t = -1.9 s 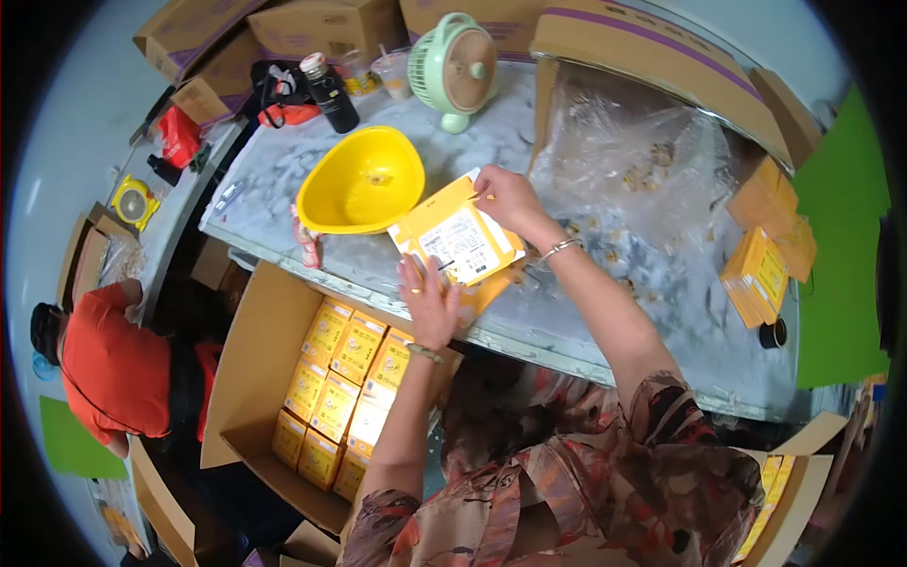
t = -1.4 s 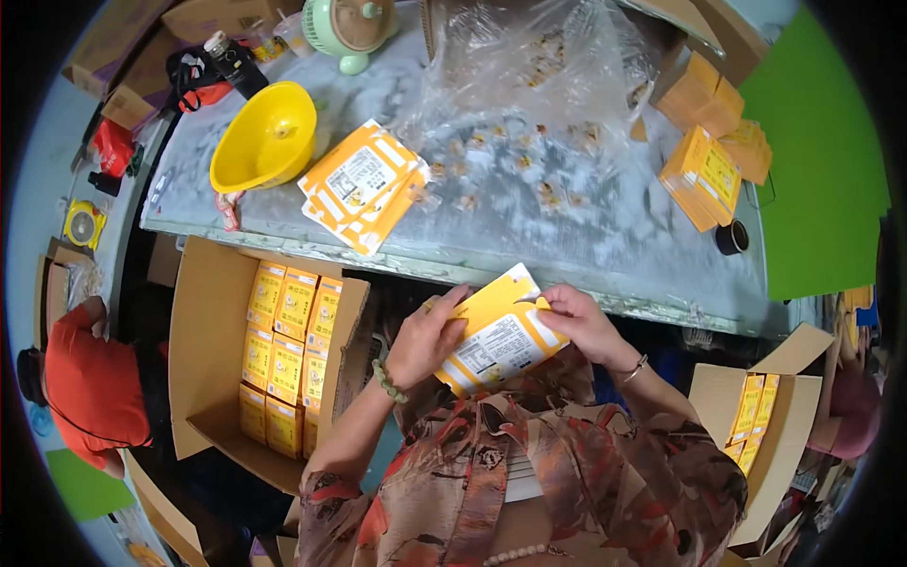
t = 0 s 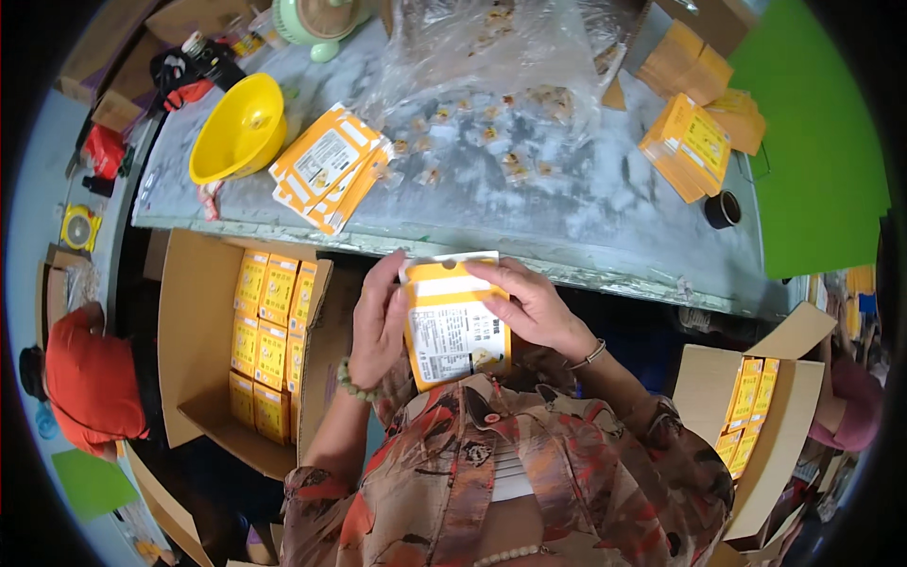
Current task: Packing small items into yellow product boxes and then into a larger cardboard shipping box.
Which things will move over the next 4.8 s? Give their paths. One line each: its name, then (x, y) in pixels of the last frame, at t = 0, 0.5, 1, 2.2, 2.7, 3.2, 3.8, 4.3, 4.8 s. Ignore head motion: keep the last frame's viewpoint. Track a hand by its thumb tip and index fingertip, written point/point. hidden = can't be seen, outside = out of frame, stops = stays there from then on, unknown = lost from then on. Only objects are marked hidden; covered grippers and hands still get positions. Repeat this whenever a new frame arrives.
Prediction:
yellow product box: (455, 323) (435, 323) (405, 279) (469, 164) (345, 225) (375, 224) (423, 183) (457, 163) (483, 275)
handful of wrapped candies: hidden hidden hidden hidden (442, 175) (477, 175) (520, 193) hidden hidden
left hand: (399, 286)/(407, 269) (398, 315)/(406, 297) (352, 279)/(358, 265) (429, 189)/(445, 182) (307, 265)/(324, 245) (333, 254)/(348, 239) (383, 195)/(386, 187) (424, 189)/(426, 178) (453, 274)/(421, 206)
right hand: (489, 303)/(474, 267) (517, 211)/(521, 173) (489, 161)/(486, 135) (527, 186)/(525, 162) (445, 176)/(445, 139) (472, 195)/(467, 164) (551, 218)/(551, 151) (508, 183)/(496, 161) (505, 253)/(505, 247)

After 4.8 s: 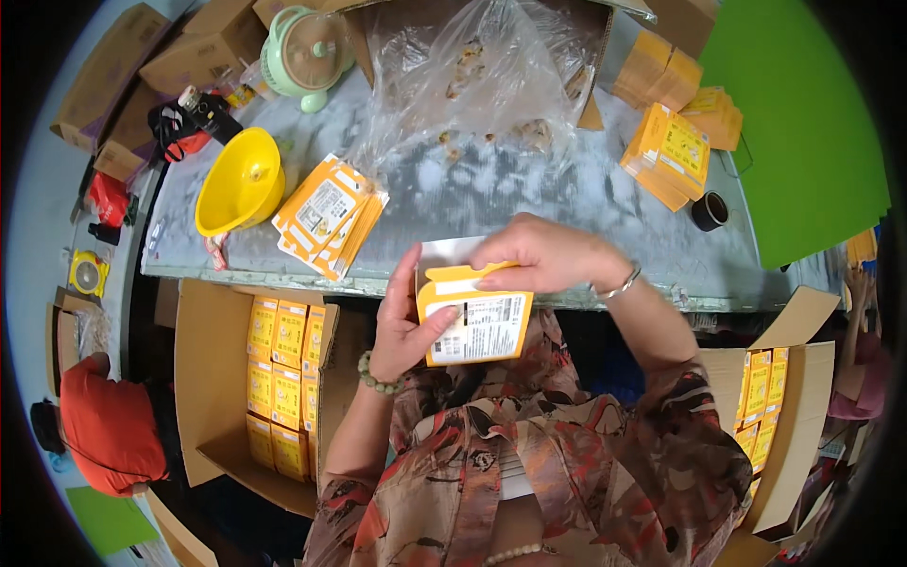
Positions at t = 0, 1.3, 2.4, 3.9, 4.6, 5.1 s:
yellow product box: (473, 309) (440, 334) (308, 443) (311, 462) stops
left hand: (447, 310)/(412, 251) (384, 339)/(387, 312) (321, 446)/(328, 442) (345, 430)/(343, 428) (343, 267)/(319, 243) (356, 254)/(330, 236)
right hand: (491, 287)/(491, 281) (486, 344)/(483, 280) (458, 244)/(450, 222) (350, 184)/(348, 168) (359, 194)/(358, 171) (353, 180)/(356, 162)

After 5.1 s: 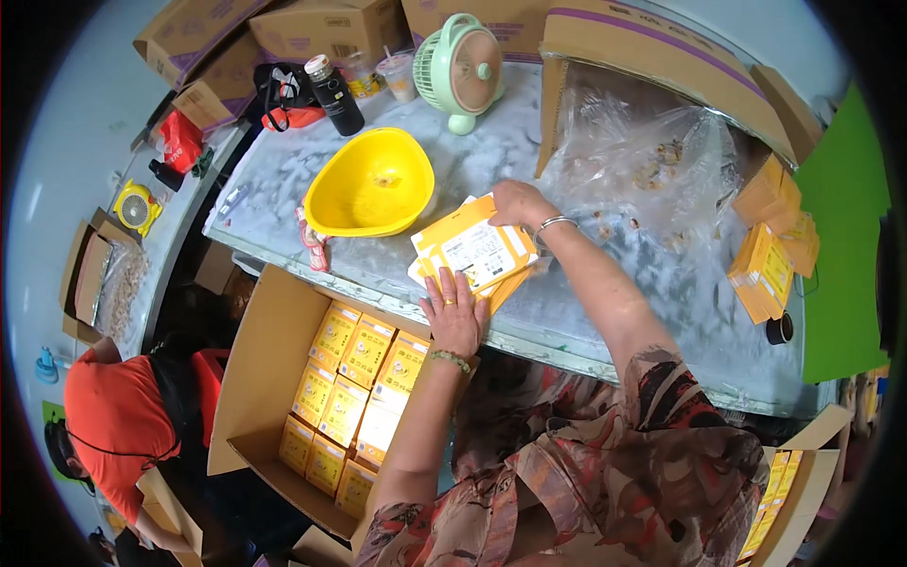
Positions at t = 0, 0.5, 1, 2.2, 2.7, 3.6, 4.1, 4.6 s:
yellow product box: (475, 251) (495, 228) (574, 430) (591, 428) (560, 410) (516, 325) (522, 328) (528, 327)
left hand: (482, 301)/(458, 274) (467, 280)/(441, 251) (564, 401)/(560, 378) (566, 405)/(570, 392) (534, 406)/(536, 382) (483, 340)/(487, 332) (488, 342)/(492, 334) (494, 340)/(499, 332)
right hand: (495, 224)/(499, 205) (535, 204)/(534, 182) (623, 395)/(622, 381) (617, 408)/(611, 387) (652, 234)/(655, 221) (677, 310)/(684, 286) (683, 317)/(688, 299) (651, 331)/(662, 283)

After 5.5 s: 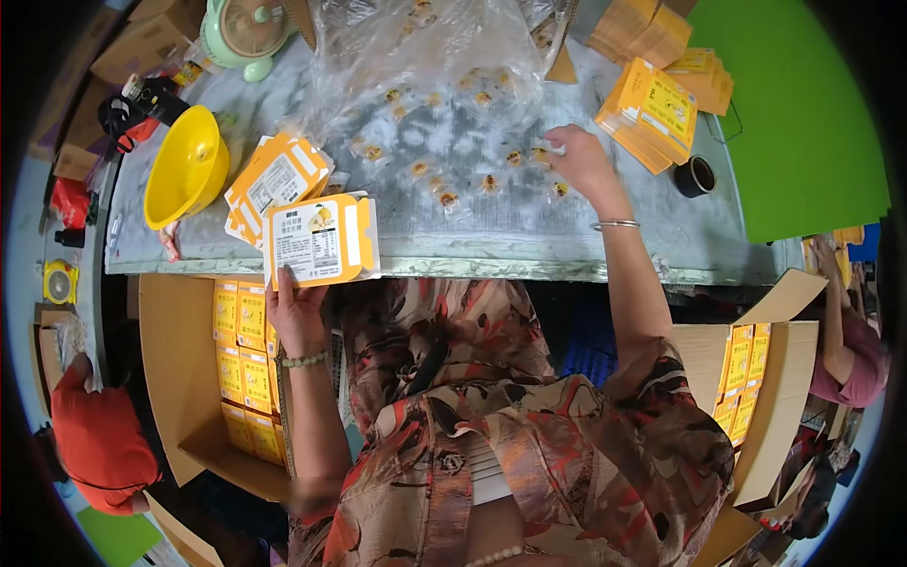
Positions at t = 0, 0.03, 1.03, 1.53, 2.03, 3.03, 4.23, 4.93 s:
yellow product box: (320, 241) (321, 241) (328, 214) (321, 194) (394, 172) (388, 201) (443, 172) (425, 337)
handful of wrapped candies: (456, 187) (456, 187) (456, 187) (461, 185) (473, 201) hidden hidden hidden
handful of wrapped candies: hidden hidden hidden (584, 173) (584, 173) (549, 215) hidden hidden
left hand: (280, 272)/(287, 263) (280, 272)/(287, 263) (287, 242)/(290, 235) (283, 218)/(283, 211) (353, 179)/(351, 172) (343, 222)/(352, 211) (376, 248)/(374, 228) (386, 320)/(393, 318)
right hand: (556, 152)/(555, 132) (553, 156)/(551, 134) (534, 182)/(528, 148) (518, 204)/(511, 143) (470, 221)/(473, 158) (525, 221)/(545, 181) (489, 169)/(470, 160) (454, 309)/(443, 282)

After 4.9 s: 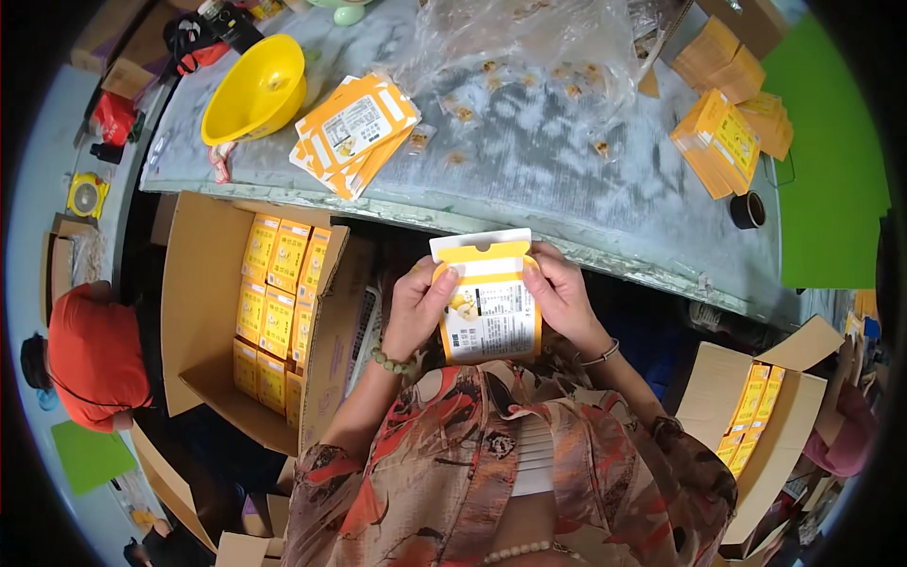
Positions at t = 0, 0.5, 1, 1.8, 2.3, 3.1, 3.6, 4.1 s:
yellow product box: (486, 301) (498, 313) (442, 293) (264, 257) (269, 248) (257, 247) stops
yellow product box: (356, 126) (356, 126) (356, 126) (356, 126) (374, 132) (356, 126) (434, 253) (473, 262)
left hand: (452, 274)/(457, 275) (475, 310)/(479, 299) (367, 237)/(426, 236) (264, 271)/(265, 278) (271, 278)/(259, 285) (348, 168)/(338, 146) (401, 233)/(384, 190) (465, 254)/(456, 226)
right hand: (522, 277)/(515, 249) (519, 316)/(520, 297) (470, 368)/(438, 291) (486, 184)/(479, 170) (406, 110)/(406, 86) (381, 99)/(386, 78) (471, 219)/(464, 201) (528, 226)/(531, 192)

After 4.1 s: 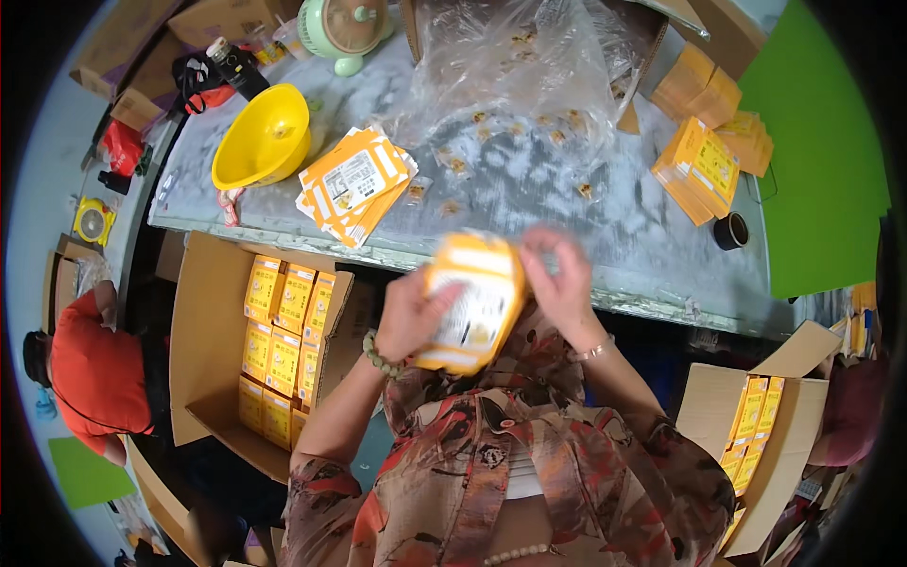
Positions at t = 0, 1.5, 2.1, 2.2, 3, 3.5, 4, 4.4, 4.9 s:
yellow product box: (469, 302) (407, 295) (373, 243) (384, 223) (449, 190) (455, 194) (431, 192) (425, 218) (430, 204)
left hand: (461, 296)/(453, 270) (355, 297)/(362, 282) (329, 259)/(333, 250) (334, 237)/(337, 230) (410, 197)/(409, 192) (416, 201)/(417, 196) (384, 227)/(401, 216) (384, 242)/(393, 234) (387, 222)/(395, 216)
right hand: (518, 267)/(520, 236) (524, 204)/(537, 176) (469, 206)/(466, 174) (490, 206)/(488, 165) (513, 228)/(512, 174) (496, 228)/(499, 187) (503, 144)/(510, 130) (489, 169)/(492, 145) (580, 229)/(591, 183)

